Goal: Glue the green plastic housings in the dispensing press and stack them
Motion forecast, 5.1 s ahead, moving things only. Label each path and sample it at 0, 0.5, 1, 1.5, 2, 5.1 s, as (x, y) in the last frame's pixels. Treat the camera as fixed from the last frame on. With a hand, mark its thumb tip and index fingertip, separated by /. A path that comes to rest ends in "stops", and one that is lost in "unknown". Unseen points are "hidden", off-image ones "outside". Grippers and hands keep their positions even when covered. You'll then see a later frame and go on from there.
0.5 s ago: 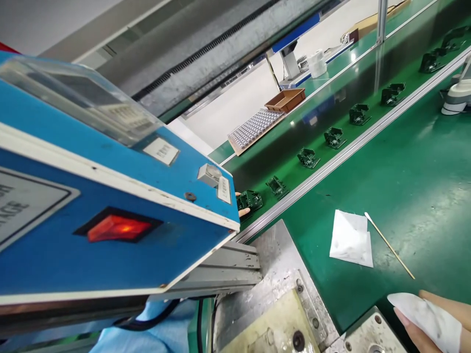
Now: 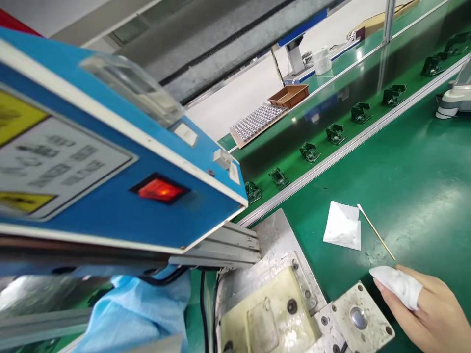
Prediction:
green plastic housing: hidden outside (255, 334) (257, 344) stops
crumpled white wiping cloth: (397, 284) (405, 277) (404, 262) (407, 259) (413, 254) hidden
right hand: (380, 282)/(380, 297) (386, 280)/(381, 270) (383, 270)/(385, 255) (383, 265)/(391, 250) (387, 259)/(398, 248) unknown

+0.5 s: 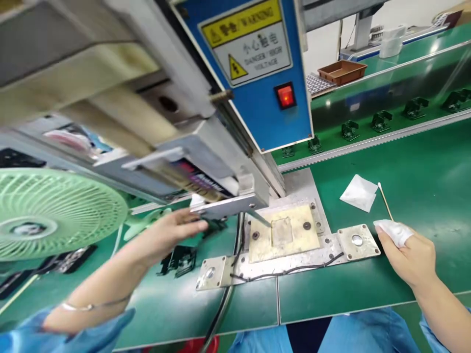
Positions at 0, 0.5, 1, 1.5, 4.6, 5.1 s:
green plastic housing: (211, 225) (276, 228) (277, 233) stops
crumpled white wiping cloth: (395, 232) (397, 226) (401, 226) (407, 225) hidden hidden
green plastic housing: hidden hidden hidden hidden (228, 177) (214, 192)
left hand: (223, 233)/(218, 228) (285, 242)/(274, 216) (248, 251)/(247, 222) (249, 260)/(251, 233) (234, 178)/(231, 172) (212, 227)/(211, 209)
right hand: (380, 230)/(376, 227) (380, 224)/(382, 222) (381, 223)/(388, 221) (384, 222)/(394, 223) unknown

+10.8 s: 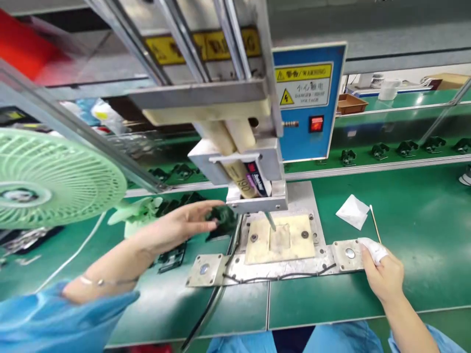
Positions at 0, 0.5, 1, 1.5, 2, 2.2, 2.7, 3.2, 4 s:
green plastic housing: (222, 221) (279, 237) stops
left hand: (222, 213)/(227, 205) (278, 245)/(278, 225) (251, 248)/(246, 215) (209, 257)/(217, 244) (207, 256)/(215, 249) (209, 258)/(215, 250) (210, 255)/(215, 248) stops
right hand: (362, 248)/(358, 244) (363, 247)/(361, 242) (362, 243)/(365, 242) (352, 242)/(362, 249) stops

